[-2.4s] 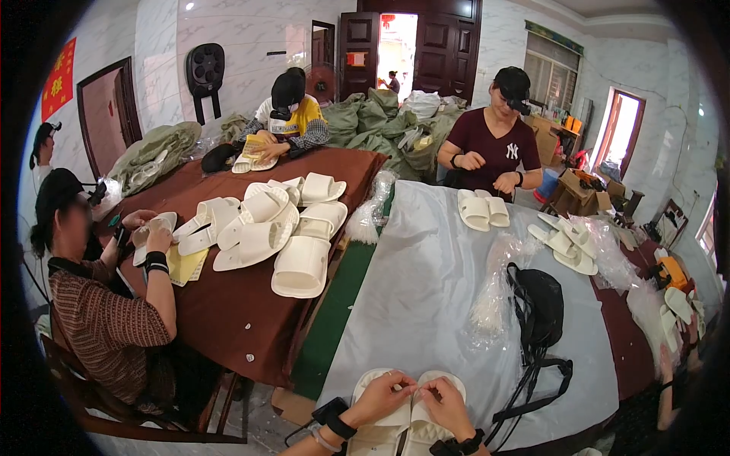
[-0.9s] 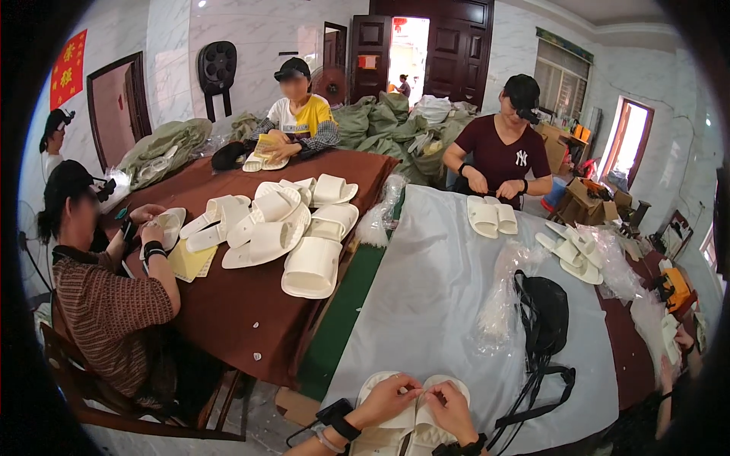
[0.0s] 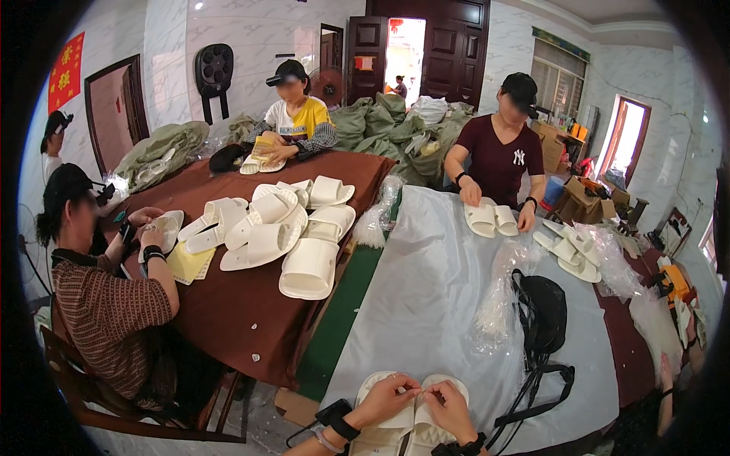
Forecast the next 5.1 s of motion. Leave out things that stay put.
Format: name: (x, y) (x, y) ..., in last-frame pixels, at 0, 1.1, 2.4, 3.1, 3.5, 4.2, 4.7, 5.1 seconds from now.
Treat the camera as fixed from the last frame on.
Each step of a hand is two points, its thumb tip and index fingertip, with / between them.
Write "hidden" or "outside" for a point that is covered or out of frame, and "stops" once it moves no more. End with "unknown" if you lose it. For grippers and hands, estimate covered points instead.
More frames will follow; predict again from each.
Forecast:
white slide slipper: (382, 429) (394, 418) (632, 300) (622, 322) stops
white slide slipper: (438, 431) (442, 421) (640, 311) (635, 326) stops
white slide slipper: (309, 263) (309, 263) (309, 263) (309, 263) (311, 261) (344, 308) (458, 364) (511, 401)
white slide slipper: (331, 221) (331, 221) (331, 221) (331, 221) (331, 221) (373, 237) (443, 302) (446, 298)
left hand: (418, 392)/(417, 389) (414, 389)/(411, 386) (267, 264)/(257, 247) (292, 239)/(264, 220) (339, 278)/(308, 241) (344, 321)/(329, 294) (443, 380)/(444, 367) (446, 301)/(421, 287)
right hand: (426, 395)/(429, 392) (422, 393)/(426, 389) (619, 343)/(629, 337) (485, 431)/(479, 422) (472, 436)/(465, 428) (466, 426)/(452, 419) (463, 409)/(467, 394) (561, 429)/(550, 423)

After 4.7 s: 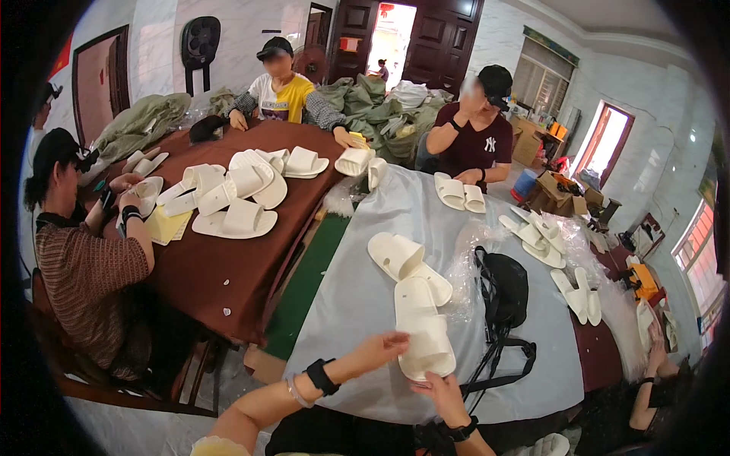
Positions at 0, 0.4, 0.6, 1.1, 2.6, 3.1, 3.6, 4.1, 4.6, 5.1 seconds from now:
white slide slipper: (422, 331) (475, 371) (459, 392) (435, 394) (405, 359) stops
white slide slipper: (408, 268) (412, 269) (387, 272) (347, 352) stops
thin plastic tie: hidden hidden hidden hidden (498, 330) (456, 376) (461, 380) (450, 405) (379, 431) (336, 425)
left hand: (407, 344)/(408, 333) (413, 273)/(388, 259) (399, 270)/(379, 254) (327, 334)/(334, 307) (391, 423)/(391, 386) (422, 429)/(424, 410) (463, 385)/(465, 386) (451, 405)/(452, 410) (376, 444)/(376, 453) (336, 438)/(343, 444)
right hand: (427, 376)/(431, 363) (526, 404)/(515, 398) (524, 414)/(513, 413) (464, 343)/(465, 348) (499, 335)/(500, 335) (476, 365)/(472, 368) (459, 362)/(453, 364) (474, 319)/(471, 322) (488, 331)/(485, 330) (482, 349)/(475, 352)

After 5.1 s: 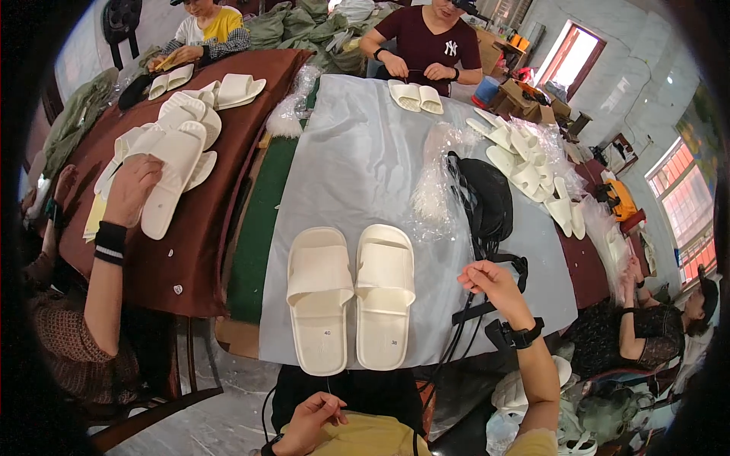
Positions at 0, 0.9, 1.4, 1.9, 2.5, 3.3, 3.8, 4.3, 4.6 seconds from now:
white slide slipper: (384, 296) (384, 296) (384, 291) (390, 328) (392, 330) (386, 337) (383, 336) (378, 330) (378, 330)
thin plastic tie: (330, 385) (390, 340) (379, 329) (362, 290) (358, 296) (355, 305) (355, 298) (327, 308) hidden
left hand: (334, 401)/(343, 405) (384, 344)/(394, 350) (374, 333)/(384, 339) (350, 303)/(360, 306) (353, 299)/(362, 304) (357, 312)/(354, 297) (347, 306)/(348, 297) (313, 303)/(321, 307) (318, 292)/(326, 292)
right hand: (471, 269)/(463, 273) (410, 237)/(419, 238) (409, 233)/(413, 237) (387, 255)/(384, 258) (366, 300)/(359, 293) (359, 306)/(352, 299) (365, 296)/(360, 292) (379, 239)/(367, 237) (330, 244)/(323, 243)

